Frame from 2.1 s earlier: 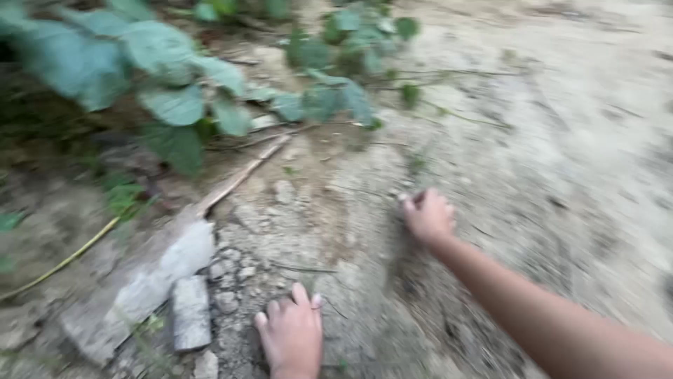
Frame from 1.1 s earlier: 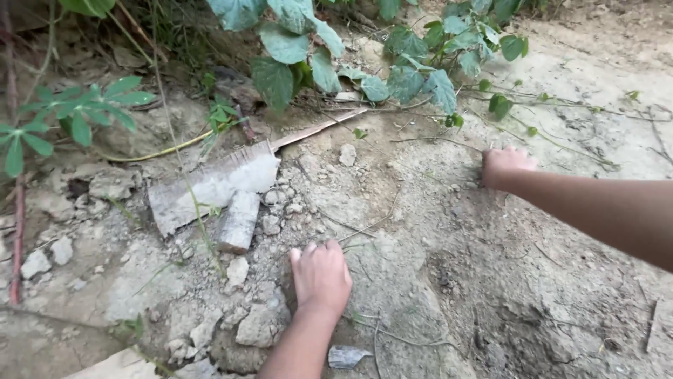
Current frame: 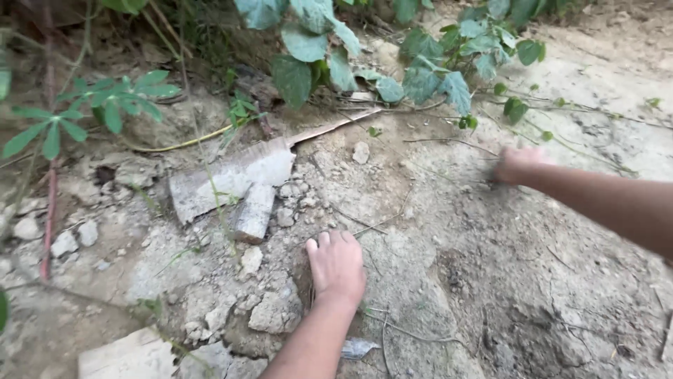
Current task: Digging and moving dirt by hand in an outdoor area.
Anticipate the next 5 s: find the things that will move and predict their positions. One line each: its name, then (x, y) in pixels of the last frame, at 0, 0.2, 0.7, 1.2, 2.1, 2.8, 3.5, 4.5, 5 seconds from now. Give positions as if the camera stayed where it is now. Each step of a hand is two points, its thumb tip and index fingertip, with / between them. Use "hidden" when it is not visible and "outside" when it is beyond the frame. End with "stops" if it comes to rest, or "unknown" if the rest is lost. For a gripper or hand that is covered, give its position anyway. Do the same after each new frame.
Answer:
small wispy grass tuft: (494, 176) (498, 175) (493, 171) (491, 177) (423, 189) (423, 189) hidden hidden hidden
left hand: (350, 259)/(343, 242) (357, 265)/(343, 244) (357, 253)/(351, 242) (295, 226)/(284, 201) (336, 209)/(316, 187) (518, 238)/(508, 208) outside outside outside
right hand: (492, 168)/(506, 154) (499, 179)/(519, 177) (496, 155)/(509, 168) (493, 174)/(502, 179) (498, 181)/(507, 181) (652, 263)/outside outside unknown

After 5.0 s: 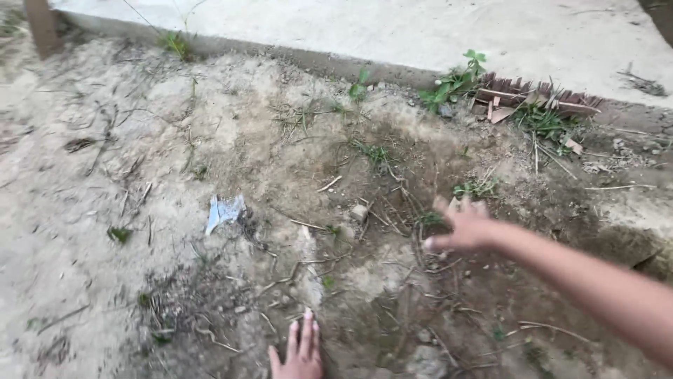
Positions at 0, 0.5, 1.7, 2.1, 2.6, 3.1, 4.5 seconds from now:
small-leaved weed clump: (478, 188) (478, 188) (475, 198) (481, 207) (491, 206) (500, 187) (418, 189)
small green weed sprig: (429, 220) (429, 220) (429, 220) (429, 220) (429, 220) (429, 220) (426, 234)
left hand: (315, 351)/(313, 324) (438, 275)/(382, 240) (471, 180)/(459, 203) (469, 199)/(460, 202) (490, 198)/(485, 207) (477, 192)/(480, 209) (408, 210)/(407, 212)
right hand: (428, 252)/(438, 208) (478, 251)/(477, 192) (474, 217)/(478, 185) (483, 211)/(481, 197) (495, 201)/(488, 194) (502, 198)/(490, 202) (433, 250)/(437, 231)

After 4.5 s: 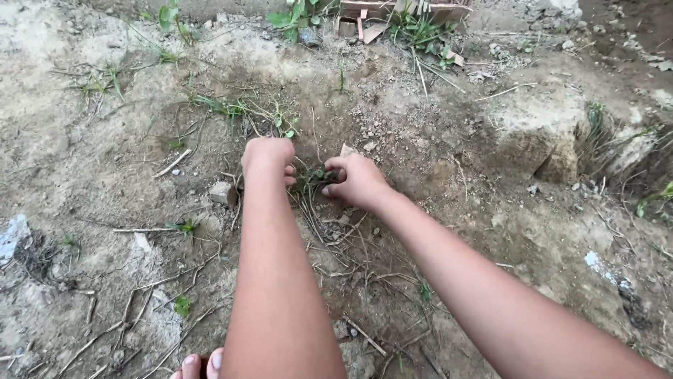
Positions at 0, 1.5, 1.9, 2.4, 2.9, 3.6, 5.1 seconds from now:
small-leaved weed clump: (280, 122) (280, 122) (280, 122) (280, 122) (280, 122) (280, 122) (327, 126)
small green weed sprig: (314, 178) (461, 27) (452, 88) (444, 142) (443, 164) stops
left hand: (282, 152)/(284, 157) (266, 142)/(269, 162) (342, 150)/(341, 169) (358, 71)/(337, 89) (347, 88)/(337, 88) (344, 95)/(337, 97) (304, 117)/(302, 131)
right hand: (326, 194)/(326, 170) outside/(458, 9) (439, 67)/(440, 77) (434, 102)/(431, 109) (430, 94)/(426, 102) (412, 100)/(411, 107) (369, 126)/(369, 130)

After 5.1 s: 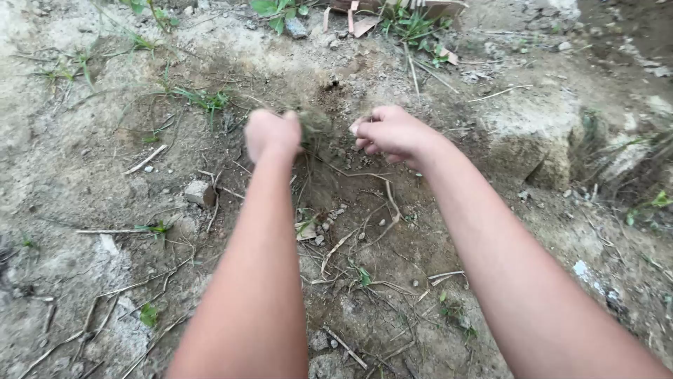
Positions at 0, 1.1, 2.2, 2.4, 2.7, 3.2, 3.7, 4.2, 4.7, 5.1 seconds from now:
small-leaved weed clump: (313, 128) (345, 198) (345, 198) (345, 198) (345, 198) (345, 198) (343, 217) (328, 225) (304, 219) (324, 183)
left hand: (291, 118)/(288, 132) (374, 247)/(314, 206) (148, 217)/(128, 228) (145, 215)/(135, 225) (137, 213)/(133, 220) (109, 279)/(86, 289) (140, 302)/(105, 312) (122, 327)/(120, 322) (207, 315)/(207, 320) (258, 286)/(232, 264)
right hand: (356, 131)/(356, 135) (347, 195)/(344, 164) (386, 236)/(377, 186) (393, 232)/(384, 188) (379, 224)/(372, 184) (362, 232)/(353, 195) (347, 235)/(340, 202) (321, 238)/(317, 222) (293, 243)/(297, 223) (291, 238)/(295, 229)

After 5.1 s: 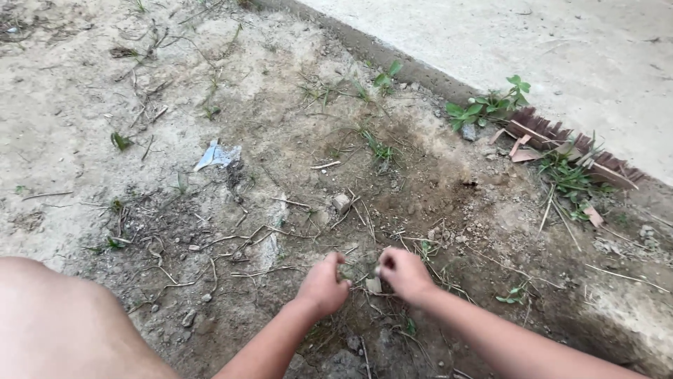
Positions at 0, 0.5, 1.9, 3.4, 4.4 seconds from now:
long-bladed grass tuft: (380, 151) (380, 151) (380, 151) (377, 145) (455, 197)
left hand: (348, 282)/(340, 261) (354, 297)/(308, 225) (358, 290)/(309, 223) (362, 241)/(318, 177) (361, 240)/(316, 175)
right hand: (378, 269)/(383, 266) (494, 164)/(497, 166) (542, 184)/(539, 196) (373, 154)/(395, 143) (372, 155)/(378, 157)

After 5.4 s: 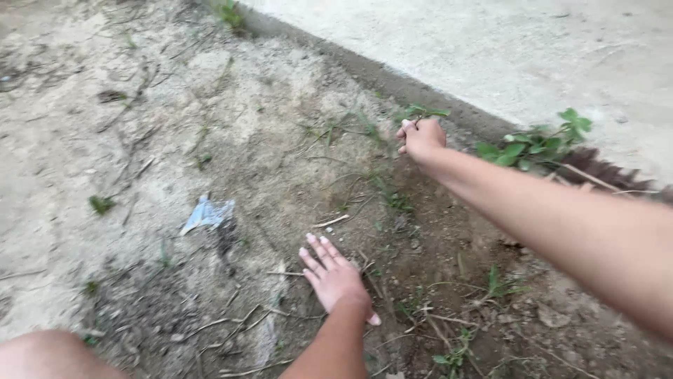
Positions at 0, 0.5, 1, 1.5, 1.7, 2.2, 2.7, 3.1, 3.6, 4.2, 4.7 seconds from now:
broad-leaved seedling: (423, 113) (389, 190) (376, 114) (386, 107) (387, 105) (415, 102) (392, 105) (397, 102) (391, 106) (375, 128) (379, 130)
left hand: (377, 321)/(319, 238) (375, 322)/(319, 237) (379, 314)/(323, 232) (382, 312)/(324, 232) (382, 311)/(324, 231) (379, 312)/(323, 231) (380, 307)/(323, 229) stops
right hand: (403, 120)/(400, 136) (407, 198)/(399, 197) (379, 139)/(380, 123) (378, 133)/(385, 136) (379, 133)/(386, 136) (387, 129)/(386, 125) (376, 132)/(379, 132) (395, 120)/(395, 118) (384, 131)/(388, 132) (363, 172)/(380, 161) (370, 177)/(379, 172)

